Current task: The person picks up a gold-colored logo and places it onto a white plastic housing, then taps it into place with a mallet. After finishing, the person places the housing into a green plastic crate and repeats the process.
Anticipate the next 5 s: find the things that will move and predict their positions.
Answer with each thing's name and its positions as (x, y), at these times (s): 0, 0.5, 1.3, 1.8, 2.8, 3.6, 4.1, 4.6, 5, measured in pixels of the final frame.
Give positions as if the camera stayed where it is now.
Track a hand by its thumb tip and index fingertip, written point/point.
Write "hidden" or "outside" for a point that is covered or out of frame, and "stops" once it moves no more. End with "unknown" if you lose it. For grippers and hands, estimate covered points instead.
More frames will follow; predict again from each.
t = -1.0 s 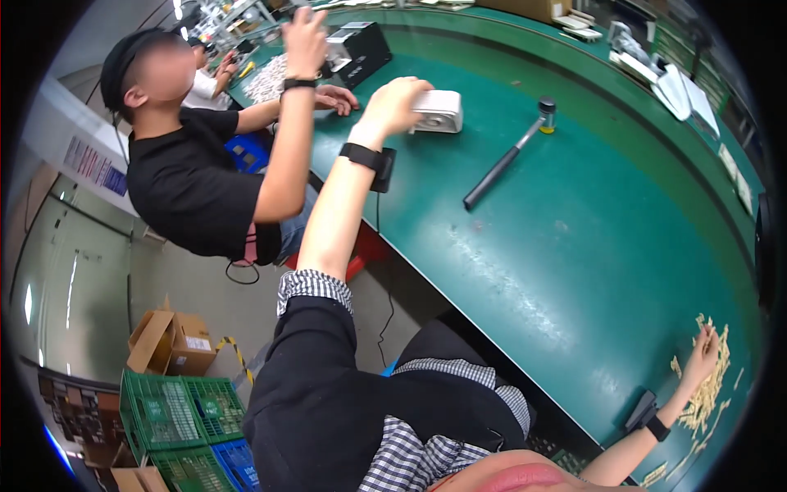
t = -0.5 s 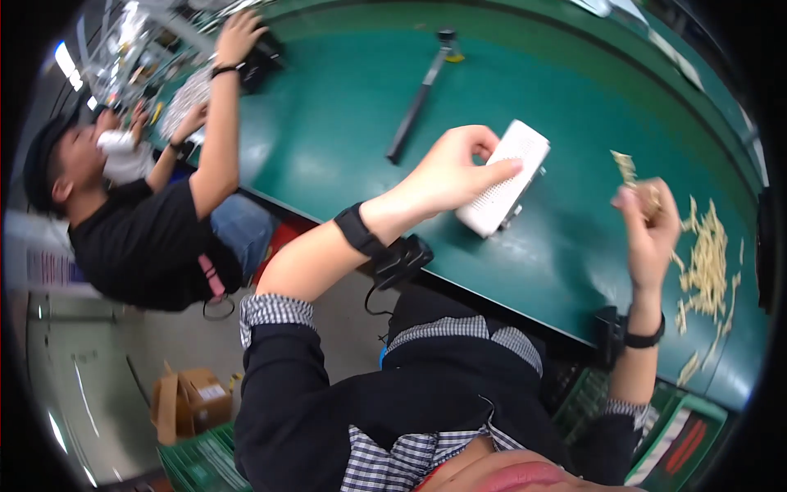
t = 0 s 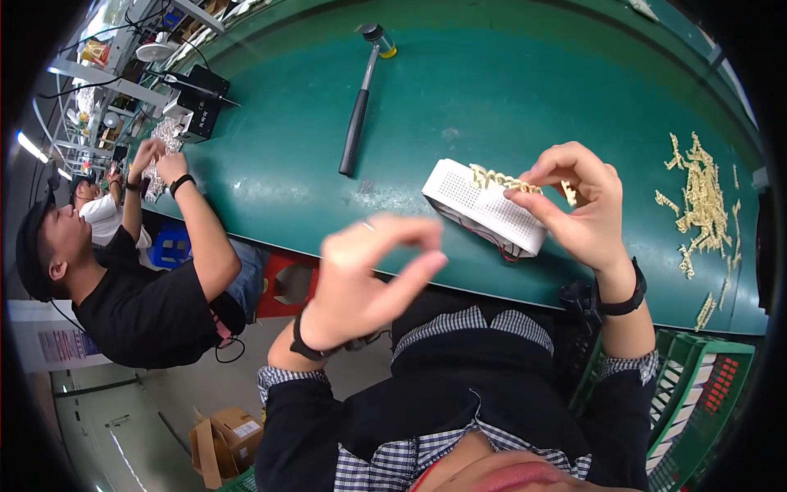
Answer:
white plastic housing: (484, 209) (501, 220) (499, 217) (479, 208) (515, 137) (513, 138) (507, 140) (517, 144) (523, 142)
mallet with black handle: (363, 96) (363, 96) (363, 96) (363, 96) (388, 125) (403, 158) (450, 205) (435, 169) (459, 192)
gold script logo: (505, 181) (476, 210) (470, 211) (480, 207) (519, 125) (517, 125) (525, 141) (518, 125) (527, 126)
gold script logo: (568, 192) (546, 207) (549, 225) (556, 235) (582, 173) (579, 171) (578, 171) (585, 172) (595, 171)
left hand: (431, 263)/(435, 214) (478, 221)/(502, 209) (465, 219)/(498, 208) (408, 189)/(401, 129) (365, 233)/(372, 185) (378, 259)/(384, 201) (394, 264)/(405, 213) (403, 265)/(407, 214) (424, 269)/(433, 219)
right hand: (518, 194)/(533, 183) (532, 263)/(534, 202) (537, 255)/(525, 201) (534, 251)/(523, 195) (553, 186)/(561, 136) (552, 185)/(560, 135) (550, 185)/(558, 134) (553, 186)/(562, 138) (558, 183)/(570, 141)

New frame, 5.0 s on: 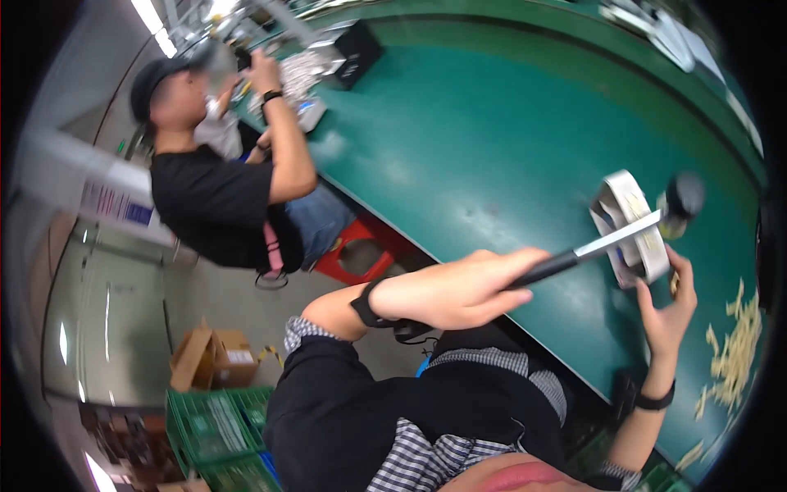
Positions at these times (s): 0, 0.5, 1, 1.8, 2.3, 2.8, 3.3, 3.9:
white plastic housing: (630, 230) (630, 227) (631, 227) (752, 316) hidden hidden hidden hidden
mallet with black handle: (584, 252) (586, 237) (547, 176) (537, 194) (526, 188) (535, 199) (541, 215) (553, 227)
gold script logo: (674, 283) (678, 278) (665, 267) (642, 250) (642, 250) (642, 250) (642, 250) (655, 260)
left hand: (525, 300)/(549, 263) (528, 290)/(551, 252) (529, 230)/(532, 200) (508, 236)/(515, 198) (503, 227)/(507, 189) (506, 239)/(512, 199) (528, 265)/(526, 218) (543, 272)/(542, 232)
right hand: (644, 280)/(668, 248) (647, 278)/(668, 246) (676, 257)/(691, 232) unknown

